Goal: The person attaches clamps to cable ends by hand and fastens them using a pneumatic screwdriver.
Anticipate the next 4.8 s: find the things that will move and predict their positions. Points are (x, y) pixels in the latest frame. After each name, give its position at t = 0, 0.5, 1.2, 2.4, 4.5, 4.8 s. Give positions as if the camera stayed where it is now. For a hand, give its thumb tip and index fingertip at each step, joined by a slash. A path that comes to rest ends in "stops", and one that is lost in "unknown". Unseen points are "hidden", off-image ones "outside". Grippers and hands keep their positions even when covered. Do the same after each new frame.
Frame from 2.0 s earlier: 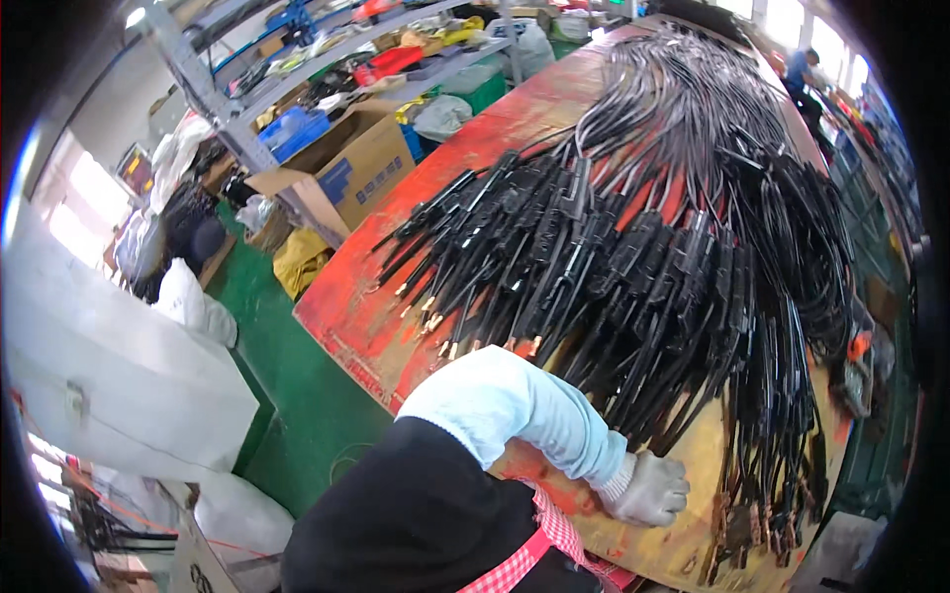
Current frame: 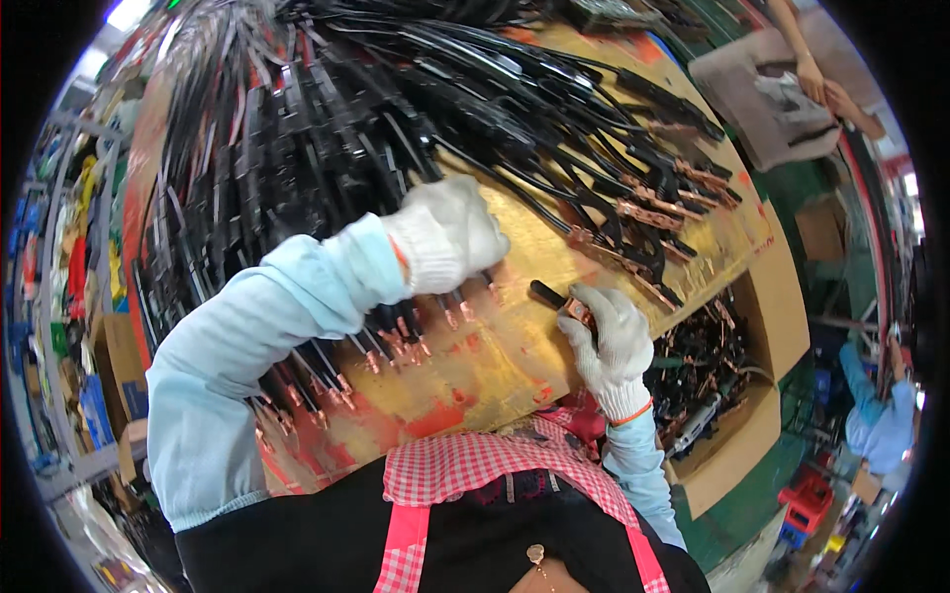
copper clamp with black lever: (572, 308) (551, 288) (532, 286) (560, 321) (534, 289) (537, 333)
black cable with handle sleeve: (420, 170) (411, 191) (408, 197) (404, 181) (402, 194) (401, 196)
left hand: (453, 235)/(455, 226) (514, 275)/(527, 266) (512, 275)/(503, 278) (473, 277)/(478, 266) (505, 289)/(501, 283) (511, 284)/(508, 283)
right hand: (562, 319)/(576, 290) (532, 300)/(550, 270) (524, 299)/(532, 272) (549, 322)/(552, 301) (533, 312)/(542, 273) (549, 323)/(547, 294)

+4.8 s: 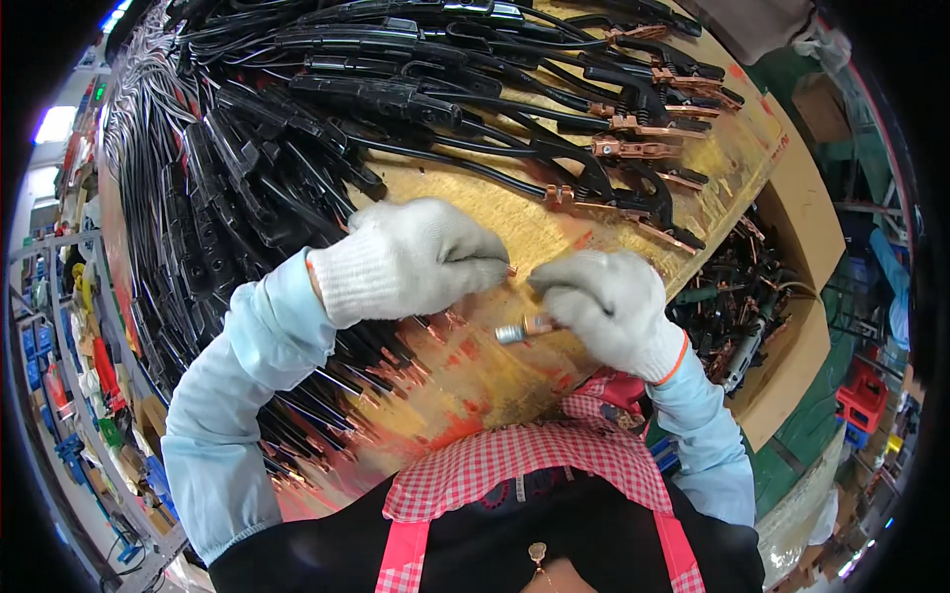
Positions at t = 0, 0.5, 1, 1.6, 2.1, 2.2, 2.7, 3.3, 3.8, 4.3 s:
copper clamp with black lever: (531, 326) (494, 360) (494, 360) (523, 274) (505, 280) (507, 276) (500, 267) (507, 265) (555, 271) (557, 259)
black cable with handle sleeve: (334, 222) (330, 207) (332, 210) (333, 209) (336, 210) (339, 208) (330, 198) (340, 201) (344, 203) (340, 213)
silver pneumatic screwdriver: (744, 351) (744, 351) (744, 351) (744, 351) (744, 351) (744, 351) (744, 351) (744, 351) (753, 326) (773, 316)
left hand: (488, 279)/(487, 273) (472, 289)/(467, 273) (475, 272)/(471, 271) (479, 276)/(479, 265) (482, 285)/(468, 290) (484, 282)/(468, 291) (447, 279)/(441, 261) (464, 277)/(463, 261) (504, 285)/(509, 233) (509, 268)/(507, 233)
right hand: (544, 310)/(533, 279) (500, 294)/(489, 289) (550, 280)/(547, 264) (517, 299)/(519, 255) (516, 296)/(513, 265) (513, 292)/(512, 259) (499, 290)/(501, 247) (498, 285)/(504, 248) (738, 327)/(770, 327) (805, 294)/(793, 264)

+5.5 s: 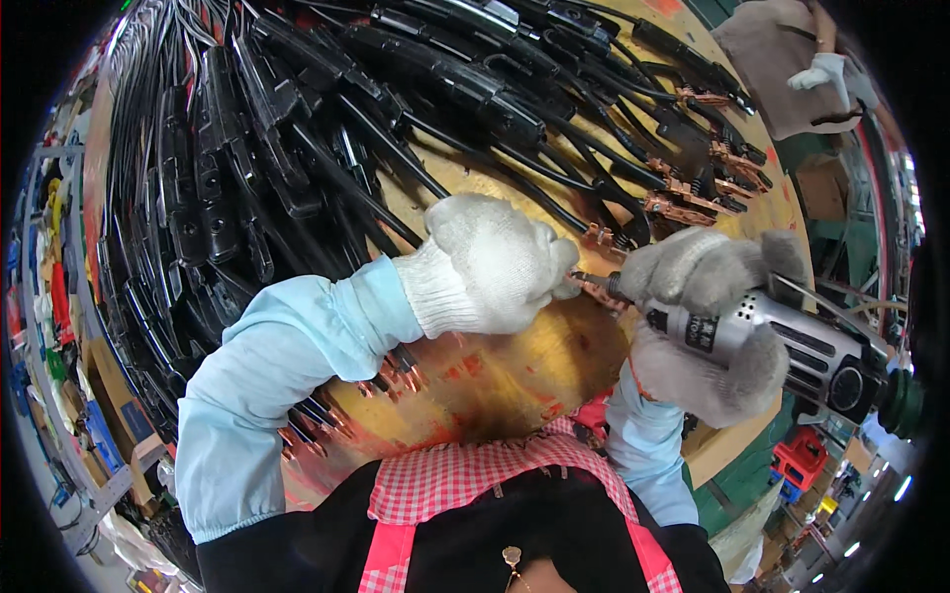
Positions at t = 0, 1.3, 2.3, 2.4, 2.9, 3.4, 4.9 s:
copper clamp with black lever: (601, 292) (674, 194) (672, 215) stops
black cable with handle sleeve: (419, 170) (466, 87) (481, 119) (474, 116) (508, 118) stops
black cable with handle sleeve: hidden hidden hidden hidden (349, 178) (355, 183) (399, 183)
silver pneumatic screwdriver: (772, 344) (733, 392) (723, 413) stops
left hand: (542, 290)/(532, 266) (622, 188)/(640, 164) (640, 215)/(650, 180) (643, 217)/(658, 178) (382, 308)/(369, 291) (381, 313)/(370, 286) (455, 368)/(485, 288)
right hand: (752, 366)/(757, 239) (718, 387)/(722, 392) (733, 355)/(727, 329) (736, 350)/(722, 329) (594, 300)/(608, 270) (593, 310)/(611, 285) (592, 301)/(613, 277)

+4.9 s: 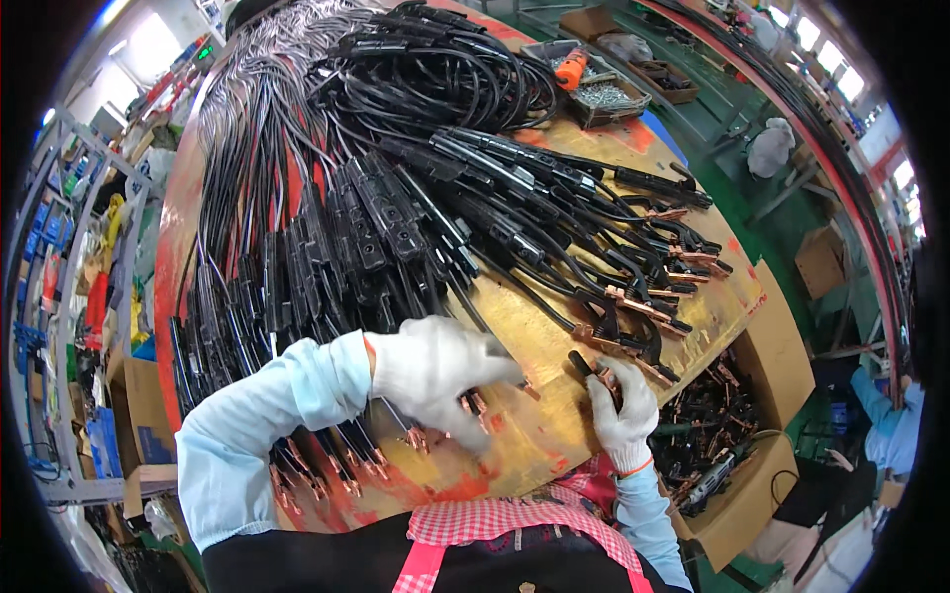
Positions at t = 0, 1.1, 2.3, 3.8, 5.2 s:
copper clamp with black lever: (601, 377) (575, 369) (548, 353) (577, 355) (552, 351)
black cable with handle sleeve: (457, 289) (445, 273) (443, 279) (461, 257) (455, 278)
silver pneumatic screwdriver: (710, 482) (710, 482) (710, 482) (719, 468) (712, 315)
left hand: (485, 422)/(510, 367) (533, 342)/(539, 339) (523, 361)/(515, 362) (525, 352)/(535, 330) (543, 367)/(528, 349)
right hand: (590, 382)/(604, 362) (565, 384)/(579, 364) (541, 367)/(550, 349) (705, 466)/(723, 468) (635, 330)/(628, 305)

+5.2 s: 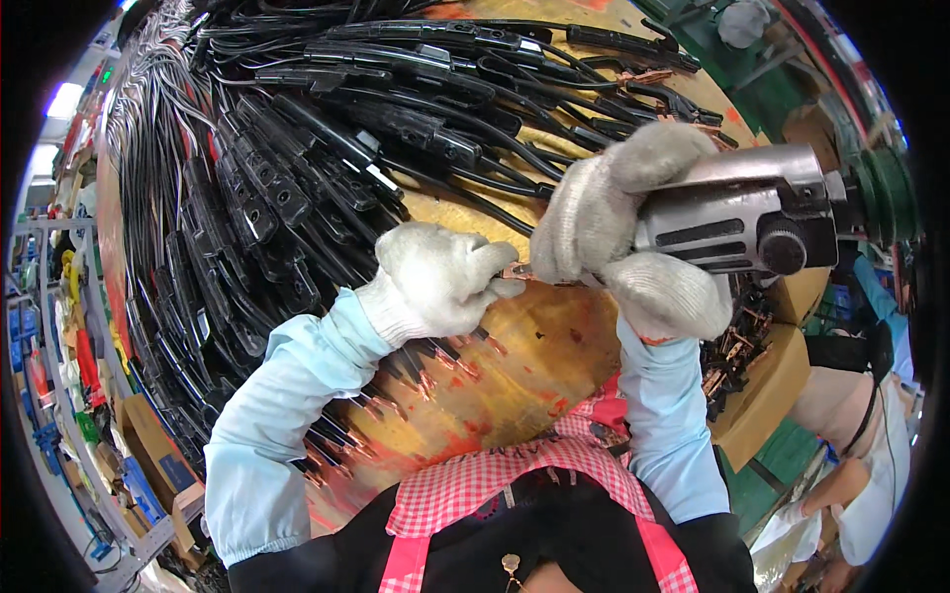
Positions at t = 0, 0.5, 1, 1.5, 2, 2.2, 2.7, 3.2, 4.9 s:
copper clamp with black lever: (518, 271) (515, 269) (511, 274) (547, 271) (583, 208) (591, 211) (586, 235) stops
copper clamp with black lever: hidden hidden hidden hidden hidden hidden (756, 324) (663, 313) (535, 290)
black cable with handle sleeve: (374, 208) (373, 211) (371, 210) (379, 199) (433, 153) (435, 158) (427, 178) stops
black cable with handle sleeve: hidden hidden hidden hidden hidden hidden (386, 255) (335, 235) (377, 218)
silver pneumatic screwdriver: (735, 215) (730, 294) (721, 305) (741, 272) (731, 361) (728, 371) stops
left hand: (512, 290)/(490, 270) (506, 288)/(489, 267) (497, 285)/(488, 271) (482, 254)/(481, 238) (529, 228)/(533, 176) (533, 227)/(543, 176) (482, 358)/(503, 345) (428, 319)/(428, 281) (488, 282)/(493, 270)
right hand: (629, 246)/(612, 208) (599, 300)/(584, 270) (580, 298)/(565, 274) (701, 272)/(694, 249) (724, 355)/(748, 358) (722, 310)/(742, 309) (748, 319)/(763, 310) (689, 321)/(670, 309) (529, 307)/(544, 277)

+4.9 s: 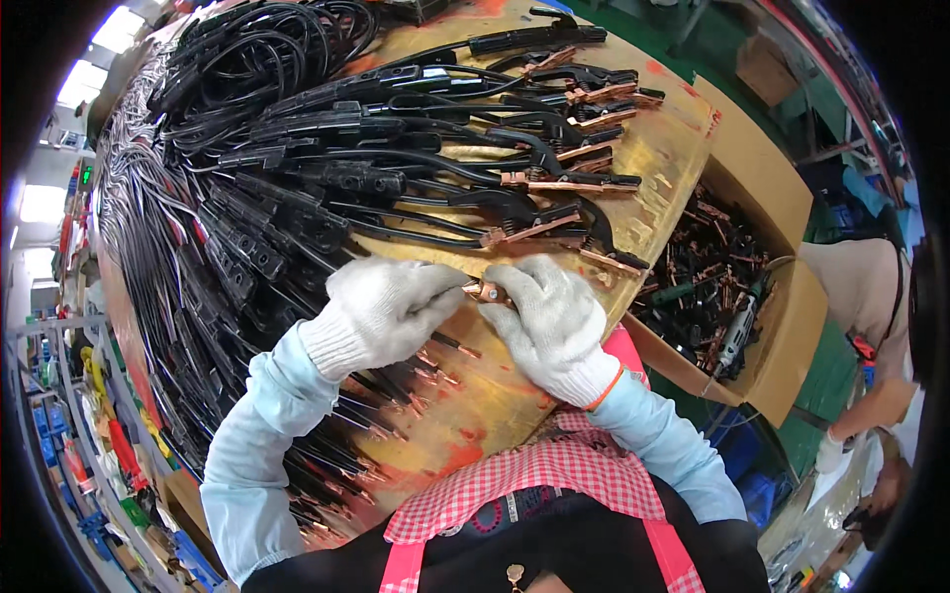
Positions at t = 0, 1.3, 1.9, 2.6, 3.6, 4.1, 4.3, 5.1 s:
copper clamp with black lever: (493, 292) (466, 302) (512, 304) (518, 283) (508, 290) (502, 288) (494, 285) (471, 128)
black cable with handle sleeve: (324, 261) (324, 255) (324, 261) (326, 254) (327, 260) (325, 261) (323, 263) (306, 185)
silver pneumatic screwdriver: (735, 335) (735, 335) (746, 317) (685, 207) (640, 246) (642, 245) (658, 265) (726, 322)
left hand: (447, 295)/(451, 283) (432, 315)/(420, 310) (470, 315)/(471, 282) (470, 296)/(461, 277) (483, 313)/(471, 291) (482, 308)/(465, 293) (473, 304)/(463, 286) (431, 161)/(427, 142)
right hand: (493, 309)/(497, 277) (467, 314)/(476, 295) (728, 317)/(757, 312) (608, 221)/(609, 176) (589, 269)/(574, 190) (565, 296)/(550, 221) (548, 318)/(540, 259) (715, 314)/(726, 320)

